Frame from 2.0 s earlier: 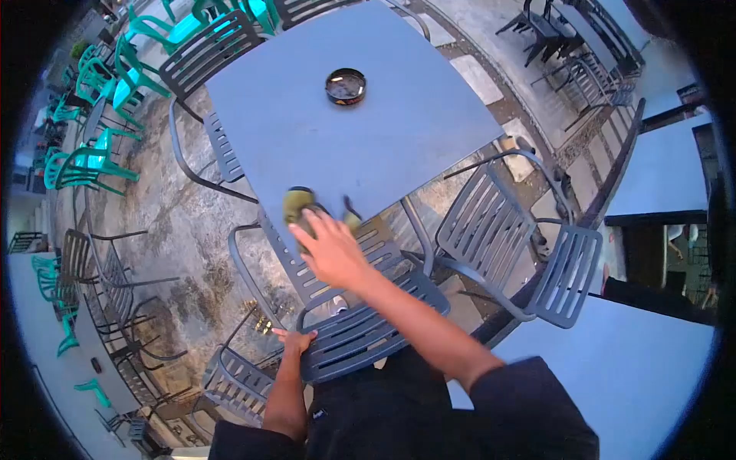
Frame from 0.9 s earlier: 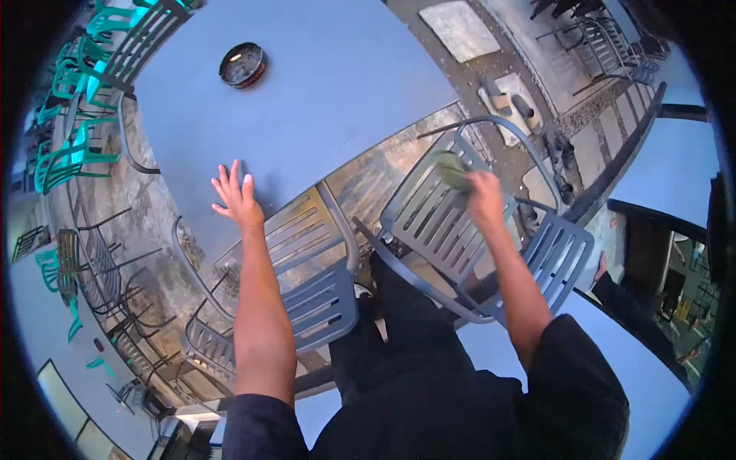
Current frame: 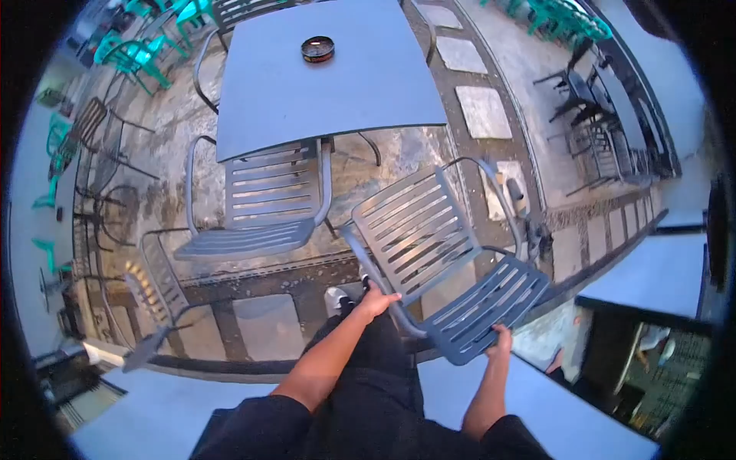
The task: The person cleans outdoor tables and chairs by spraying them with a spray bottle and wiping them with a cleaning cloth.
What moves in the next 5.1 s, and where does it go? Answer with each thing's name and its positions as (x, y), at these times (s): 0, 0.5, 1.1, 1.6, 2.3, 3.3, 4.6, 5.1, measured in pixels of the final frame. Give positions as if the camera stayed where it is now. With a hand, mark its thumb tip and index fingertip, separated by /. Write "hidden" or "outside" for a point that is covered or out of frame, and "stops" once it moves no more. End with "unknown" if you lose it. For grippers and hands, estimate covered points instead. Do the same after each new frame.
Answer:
olive green cleaning cloth: (534, 298) (556, 240) (508, 235) (469, 232) (435, 247) (435, 253) (159, 353) (127, 279)
gray slatted armchair: (443, 259) (470, 223) (428, 185) (428, 181) (411, 157) stops
gray slatted armchair: (153, 299) (153, 299) (153, 299) (153, 299) (153, 299) (153, 299) (157, 300) (137, 263)
left hand: (397, 292)/(376, 279) (407, 218)/(404, 209) (423, 225)/(407, 229) (418, 219)/(411, 210) (285, 250)/(304, 260) (270, 251)/(283, 245) (128, 364)/(138, 363) (99, 321)/(100, 325)
right hand: (496, 325)/(497, 318) (552, 233)/(549, 234) (462, 219)/(460, 216) (457, 204)/(455, 203) (447, 210)/(444, 216) (440, 225)/(426, 224) (145, 339)/(151, 342) (118, 266)/(122, 267)

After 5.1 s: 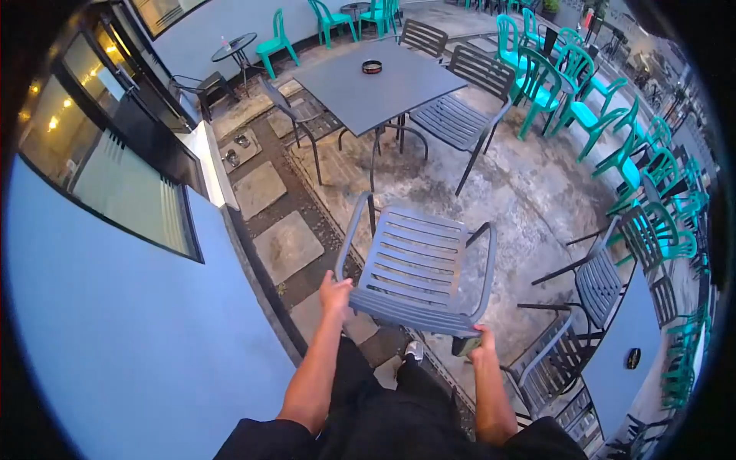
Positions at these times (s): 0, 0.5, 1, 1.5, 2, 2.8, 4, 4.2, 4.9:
olive green cleaning cloth: (466, 344) (430, 318) (419, 318) (397, 283) (357, 147) hidden (355, 162) (371, 134) (388, 86)
gray slatted armchair: (414, 267) (431, 240) (431, 243) stops
square gray table: (377, 83) (377, 83) (377, 83) (377, 83) (385, 87) (395, 92) (394, 100) stops
left hand: (348, 284)/(328, 270) (323, 221)/(324, 211) (278, 169)/(285, 170) (280, 113)/(288, 117) (317, 70)/(313, 72) (330, 59)/(324, 68) (331, 86)/(334, 95) (333, 86)/(337, 95) (335, 71)/(326, 67)
right hand: (474, 324)/(467, 320) (443, 303)/(438, 299) (448, 314)/(445, 328) (392, 272)/(394, 287) (371, 142)/(373, 153) (392, 129)/(387, 140) (353, 156)/(360, 166) (366, 132)/(374, 142) (375, 87)/(385, 83)

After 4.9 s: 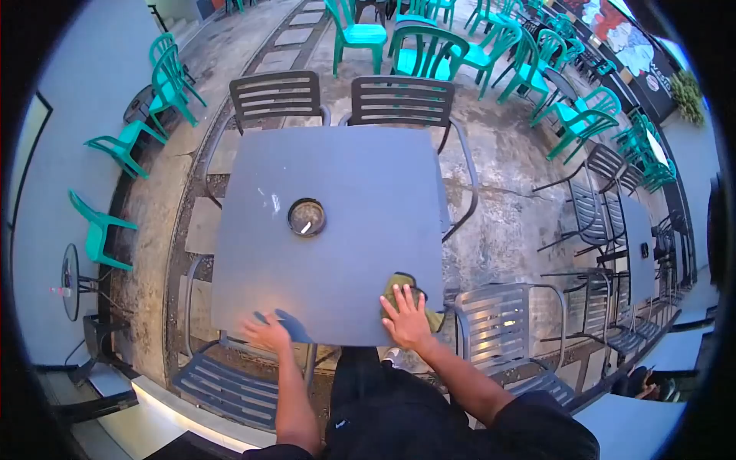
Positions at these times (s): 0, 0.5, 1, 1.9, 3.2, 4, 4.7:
olive green cleaning cloth: (405, 299) (386, 150) (235, 285) (394, 163) (407, 299) (464, 444) outside
gray slatted armchair: (239, 370) (239, 370) (239, 370) (239, 370) (239, 370) (247, 357) (254, 336)
left hand: (265, 311)/(241, 314) (257, 293)/(234, 301) (255, 300)/(235, 309) (220, 314)/(228, 319) (227, 405)/(209, 405) (237, 399)/(232, 394) (230, 370)/(233, 368)
right hand: (387, 316)/(387, 292) (362, 147)/(375, 133) (237, 307)/(224, 308) (390, 175)/(392, 156) (411, 310)/(399, 299) outside outside

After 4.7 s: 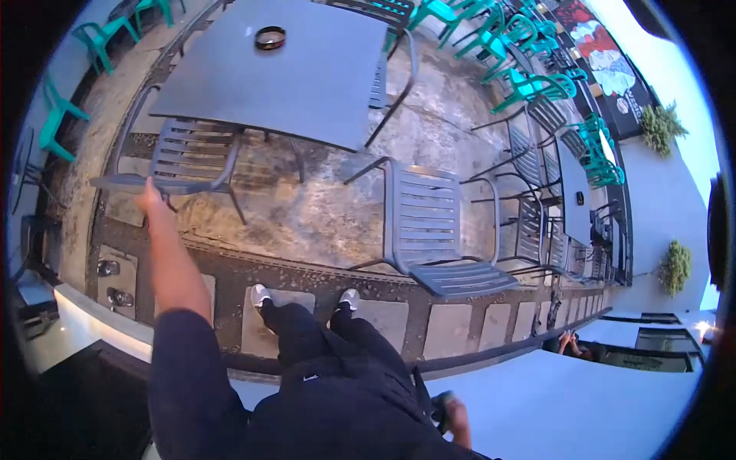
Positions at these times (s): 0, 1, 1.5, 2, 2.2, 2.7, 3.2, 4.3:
olive green cleaning cloth: (440, 411) (458, 305) (401, 295) (354, 248) (357, 240) (355, 240) (357, 251) hidden
gray slatted armchair: (431, 230) (406, 229) (350, 215) (323, 183) (326, 179) (330, 174) (361, 161) (361, 161)
gray slatted armchair: (184, 158) (182, 158) (182, 158) (182, 158) (182, 158) (177, 160) (160, 166) (160, 166)
left hand: (151, 173)/(153, 183) (391, 290)/(390, 285) (299, 271)/(302, 268) (261, 202)/(267, 204) (248, 192)/(257, 204) (155, 182)/(142, 184) (270, 205)/(258, 208) (344, 175)/(333, 181)
right hand: (451, 397)/(438, 399) (469, 289)/(462, 284) (408, 276)/(405, 271) (369, 230)/(369, 228) (375, 220)/(377, 220) (376, 218)/(376, 222) (377, 220)/(372, 224) (493, 279)/(490, 279)

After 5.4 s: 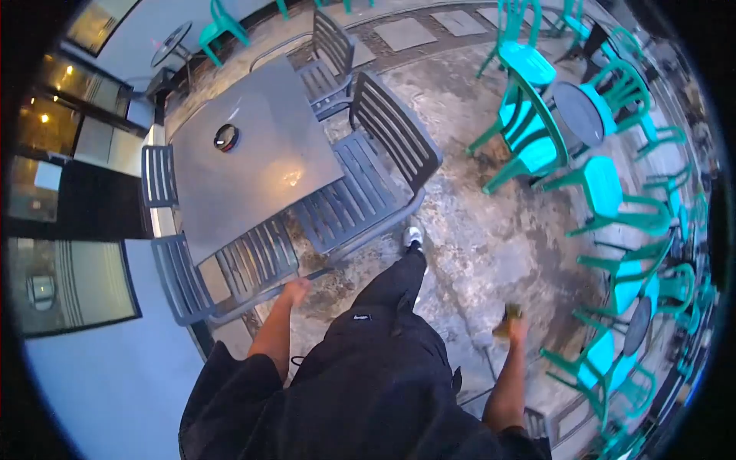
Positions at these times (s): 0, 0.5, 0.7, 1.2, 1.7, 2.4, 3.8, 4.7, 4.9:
olive green cleaning cloth: (507, 321) (447, 134) (430, 137) (448, 121) (460, 110) (397, 26) (313, 32) (328, 7) (325, 5)
gray slatted armchair: (368, 172) (368, 172) (367, 155) (359, 161) (359, 145) (352, 136) (365, 135) stops
gray slatted armchair: (324, 63) (324, 63) (324, 63) (324, 63) (324, 63) (324, 63) (308, 59) (316, 59) (316, 59)
left hand: (309, 286)/(310, 289) (351, 231)/(349, 227) (357, 261)/(354, 259) (401, 137)/(385, 139) (397, 110)/(377, 109) (385, 89)/(373, 102) (333, 67)/(338, 75) (440, 59)/(440, 67) (453, 68)/(456, 73)
right hand: (510, 311)/(515, 309) (440, 122)/(448, 118) (415, 136)/(418, 127) (412, 155)/(409, 147) (453, 101)/(454, 104) (390, 19)/(388, 23) (302, 32)/(301, 34) (320, 7)/(316, 10) (318, 4)/(314, 3)

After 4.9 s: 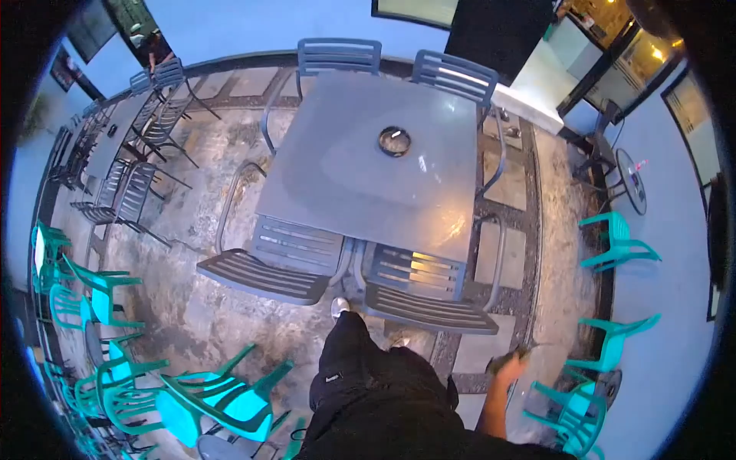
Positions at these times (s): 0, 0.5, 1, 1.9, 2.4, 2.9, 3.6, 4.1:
olive green cleaning cloth: (506, 361) (416, 197) (432, 167) (337, 99) (374, 83) (304, 127) (342, 79) (313, 134)
left hand: (293, 399)/(293, 397) (222, 342)/(225, 340) (364, 169)/(352, 154) (365, 186)/(351, 170) (370, 170)/(353, 160) (371, 173)/(353, 163) (370, 170)/(352, 160) (369, 176)/(353, 162)
right hand: (513, 354)/(522, 351) (407, 222)/(419, 199) (415, 181)/(411, 164) (313, 106)/(314, 97) (365, 85)/(358, 77) (292, 143)/(279, 142) (330, 85)/(326, 77) (308, 149)/(299, 149)

